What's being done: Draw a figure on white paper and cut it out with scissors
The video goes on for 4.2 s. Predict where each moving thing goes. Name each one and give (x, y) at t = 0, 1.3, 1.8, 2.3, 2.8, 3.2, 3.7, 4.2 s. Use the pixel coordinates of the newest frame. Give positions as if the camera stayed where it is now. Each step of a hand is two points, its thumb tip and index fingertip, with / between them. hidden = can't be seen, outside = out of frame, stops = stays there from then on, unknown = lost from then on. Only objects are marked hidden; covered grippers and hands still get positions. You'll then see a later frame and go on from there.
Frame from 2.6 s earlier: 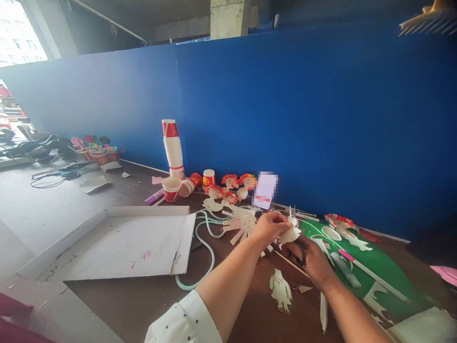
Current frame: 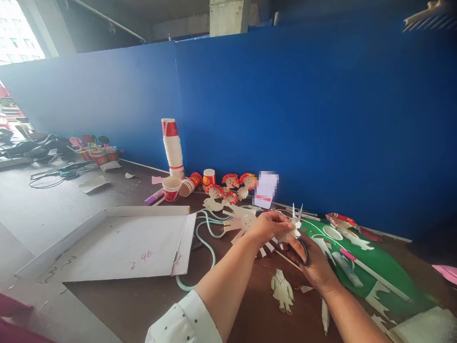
black-handled scissors: (298, 235) (312, 230) (315, 228) (312, 228) (298, 235) (292, 235) stops
small white paper cutout: (291, 231) (288, 225) (290, 229) (292, 233) (282, 221) (279, 222) (280, 223) (281, 226)
left hand: (299, 225)/(287, 225) (290, 218)/(282, 219) (298, 228)/(288, 228) (299, 229)/(289, 229) (285, 216)/(281, 220) (286, 216)/(280, 220) (286, 217)/(281, 222) (288, 220)/(281, 223)
right hand: (289, 237)/(285, 236) (301, 227)/(296, 225) (301, 228)/(300, 217) (296, 230)/(298, 220) (290, 233)/(282, 232) (286, 237)/(283, 244) (288, 236)/(284, 244) (285, 238)/(285, 249)

